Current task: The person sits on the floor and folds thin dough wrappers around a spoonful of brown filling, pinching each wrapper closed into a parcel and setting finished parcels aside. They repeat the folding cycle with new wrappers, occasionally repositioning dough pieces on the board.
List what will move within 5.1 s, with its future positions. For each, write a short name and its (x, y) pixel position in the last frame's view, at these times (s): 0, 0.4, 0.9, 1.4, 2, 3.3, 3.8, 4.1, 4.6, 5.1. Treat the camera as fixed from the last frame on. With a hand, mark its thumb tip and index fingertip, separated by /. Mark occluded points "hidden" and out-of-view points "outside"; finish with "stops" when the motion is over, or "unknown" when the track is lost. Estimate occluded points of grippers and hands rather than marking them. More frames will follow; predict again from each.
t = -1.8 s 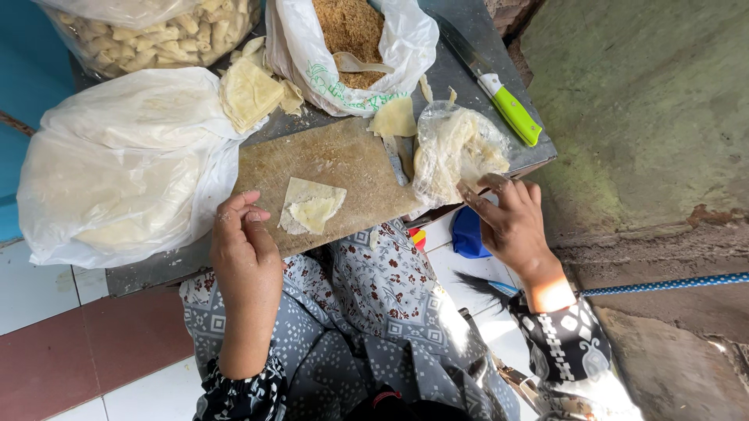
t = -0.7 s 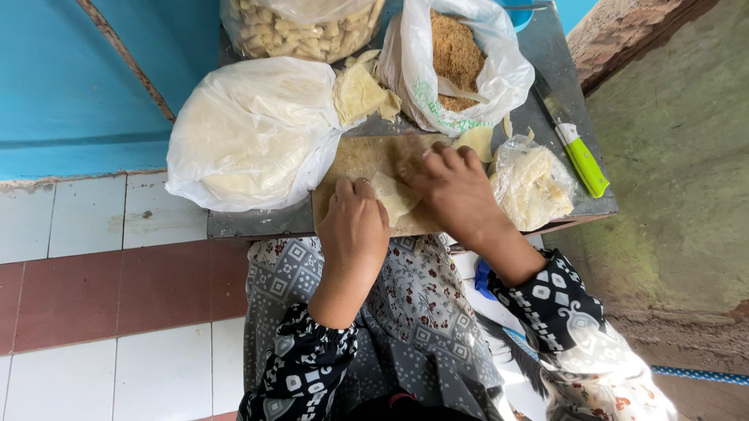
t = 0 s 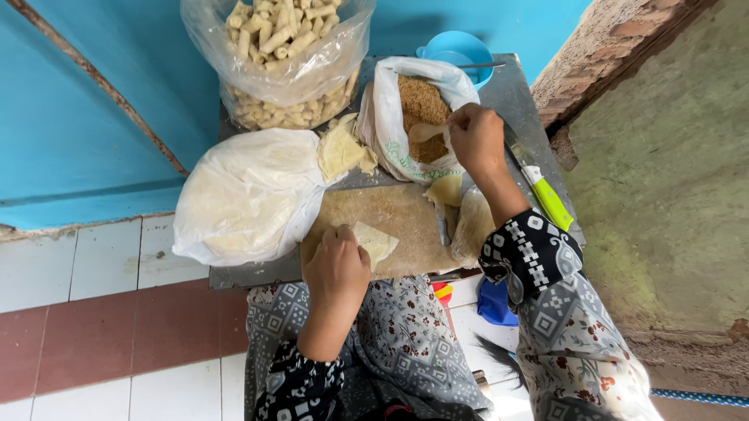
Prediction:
small cream plastic spoon: (431, 131) (432, 135) (444, 132) (412, 226) (386, 247) (424, 152) stops
left hand: (357, 245)/(349, 242) (357, 244)/(345, 231) (359, 246)/(350, 240) (356, 250)/(345, 232) (361, 251)/(347, 228) (368, 261)/(364, 243) (368, 263)/(365, 246) (366, 264)/(366, 247) (369, 281)/(363, 259) (361, 254)/(356, 249)
right hand: (448, 117)/(446, 114) (456, 115)/(451, 116) (475, 117)/(470, 116) (451, 211)/(447, 208) (419, 265)/(408, 256) (420, 224)/(420, 192) (391, 247)/(396, 207) (385, 254)/(385, 225) (381, 265)/(377, 243) (385, 265)/(376, 244)

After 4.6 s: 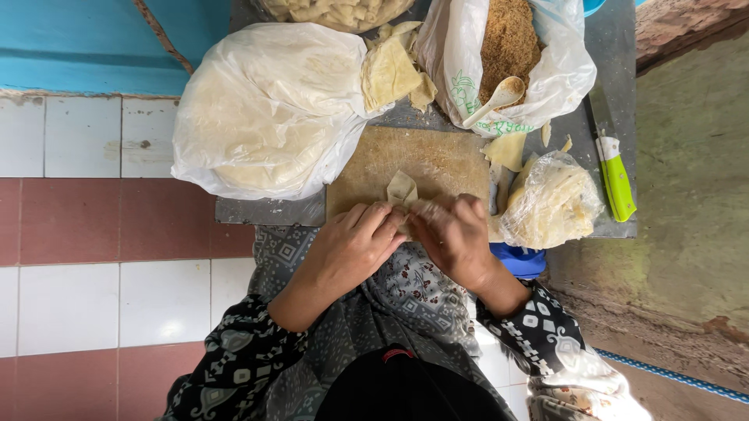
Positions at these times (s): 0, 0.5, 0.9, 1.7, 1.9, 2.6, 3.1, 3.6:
left hand: (397, 239)/(393, 215) (392, 208)/(389, 201) (395, 225)/(389, 208) (394, 214)/(390, 203) (391, 203)/(386, 201) (395, 210)/(390, 196) (388, 209)/(385, 195) (394, 207)/(389, 182)
right hand: (411, 223)/(417, 202) (417, 225)/(414, 202) (406, 215)/(415, 187) (404, 206)/(411, 179) (406, 204)/(410, 176) (404, 212)/(406, 186) stops

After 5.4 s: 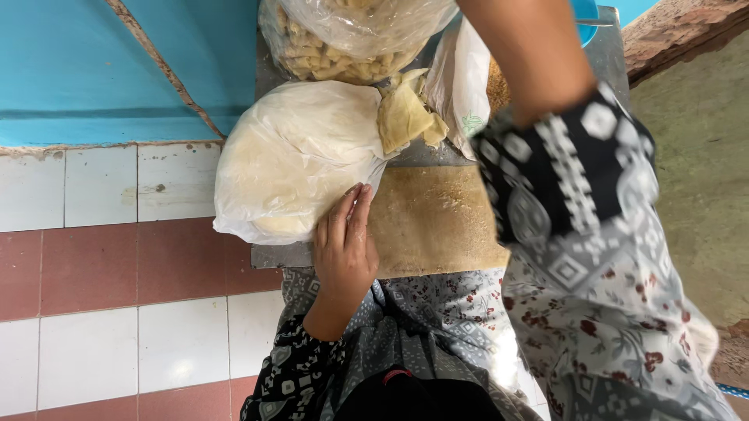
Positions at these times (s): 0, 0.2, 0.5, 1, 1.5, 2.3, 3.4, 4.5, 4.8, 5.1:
thin triangular dough wrapper: hidden hidden hidden (426, 105) (420, 162) (400, 209) (421, 306) (412, 301) (387, 298) (364, 293)
thin triangular dough wrapper: hidden hidden hidden hidden hidden hidden hidden (441, 293) (473, 283) (401, 174)
left hand: (359, 224)/(364, 186) (363, 223)/(365, 189) (365, 217)/(368, 191) (421, 162)/(418, 130) (391, 165)/(409, 158) (393, 232)/(388, 220) (410, 333)/(407, 303) (384, 302)/(382, 297) (348, 300)/(350, 289) (363, 296)/(344, 266)

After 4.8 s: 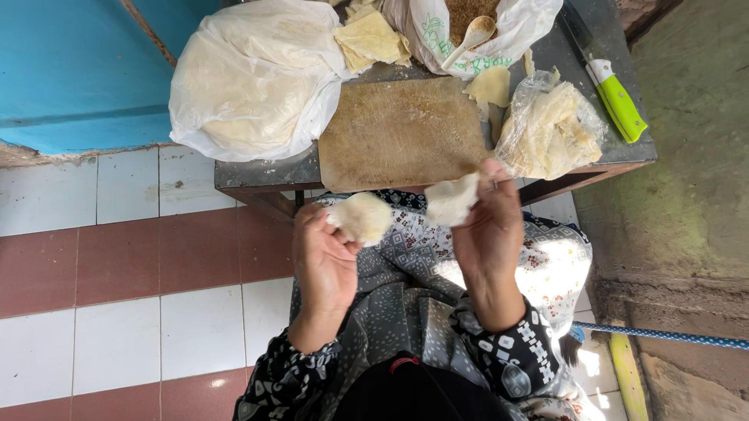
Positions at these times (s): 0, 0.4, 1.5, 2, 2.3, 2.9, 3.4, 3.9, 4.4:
thin triangular dough wrapper: (360, 219) (333, 213) (362, 169) (401, 140) (408, 149) stops
thin triangular dough wrapper: (452, 199) (364, 91) (366, 40) stops
pale yellow dough scrap: (489, 87) (489, 87) (489, 87) (489, 87) (490, 84) (474, 104) (444, 128) (413, 125) (353, 114)
left hand: (318, 217)/(321, 209) (332, 212)/(313, 184) (346, 165)/(348, 146) (392, 138)/(382, 103) (384, 134)/(379, 118) (450, 139)/(443, 103) (412, 118)/(419, 110) (391, 120)/(407, 94) (353, 102)/(354, 95)
right hand: (484, 187)/(490, 162) (374, 138)/(344, 86) (379, 85)/(375, 32) (428, 135)/(430, 95) (493, 102)/(495, 79) (491, 105)/(506, 63) (477, 117)/(486, 65) (430, 158)/(435, 121) (501, 87)/(503, 68)

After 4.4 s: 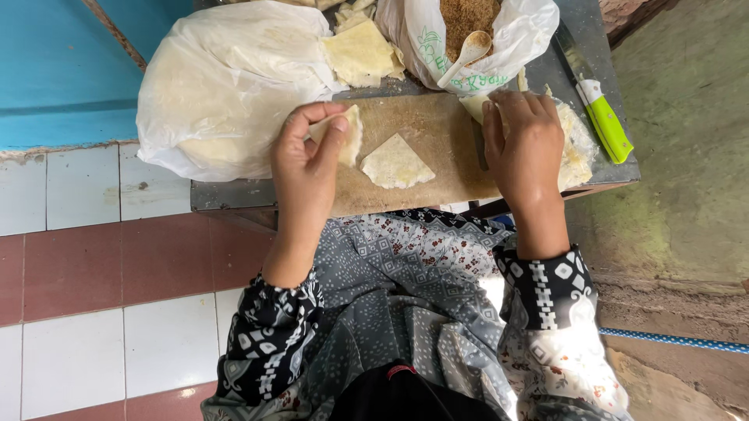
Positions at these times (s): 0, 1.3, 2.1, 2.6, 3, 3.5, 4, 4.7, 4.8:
green-handled knife: (589, 90) (589, 86) (488, 176) (459, 177) (469, 206) (556, 153) (596, 91) (609, 108) (609, 108)
pale yellow dough scrap: (343, 133) (330, 170) (420, 140) (418, 144) (409, 146) (395, 136) (388, 175) (396, 179) (395, 175)
left hand: (344, 122)/(344, 114) (326, 163)/(321, 155) (396, 135)/(396, 131) (409, 145)/(400, 140) (410, 144)/(398, 132) (391, 129)/(396, 118) (396, 181)/(395, 177) (382, 186)/(379, 177) (377, 183)/(376, 171)
right hand: (494, 109)/(497, 90) (601, 112)/(613, 75) (498, 232)/(495, 188) (470, 223)/(463, 179) (481, 258)/(474, 209) (566, 210)/(574, 158) (576, 134)/(587, 110) (493, 196)/(500, 174) (580, 199)/(572, 168)

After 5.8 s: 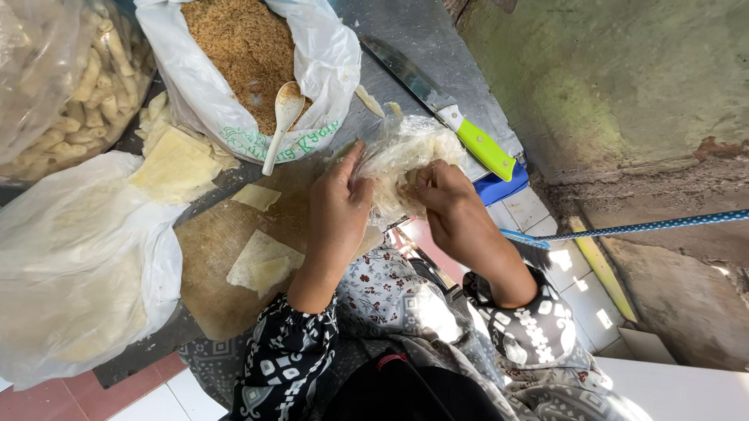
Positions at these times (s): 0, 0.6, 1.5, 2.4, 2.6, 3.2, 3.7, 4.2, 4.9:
small cream plastic spoon: (283, 122) (283, 122) (286, 90) (305, 60) (314, 56) (323, 206) (300, 252) (269, 72) (274, 74)
small clear bag of dough: (407, 164) (369, 172) stops
thin triangular dough wrapper: (263, 263) (263, 263) (282, 242) (277, 249) (277, 248) (270, 250) (268, 251) (274, 249) (278, 244)
left hand: (366, 180)/(360, 147) (245, 250)/(231, 236) (275, 239)/(261, 230) (260, 252)/(257, 253) (261, 251)/(258, 251) (261, 260)/(256, 257) (261, 259)/(257, 254) (270, 265)/(269, 251) (283, 260)/(277, 252)
right hand: (431, 204)/(410, 193) (361, 241)/(333, 239) (301, 144)/(265, 122) (319, 31)/(305, 9) (331, 22)/(326, 2) (348, 178)/(345, 165) (314, 275)/(306, 275) (297, 136)/(259, 109) (313, 239)/(311, 184)

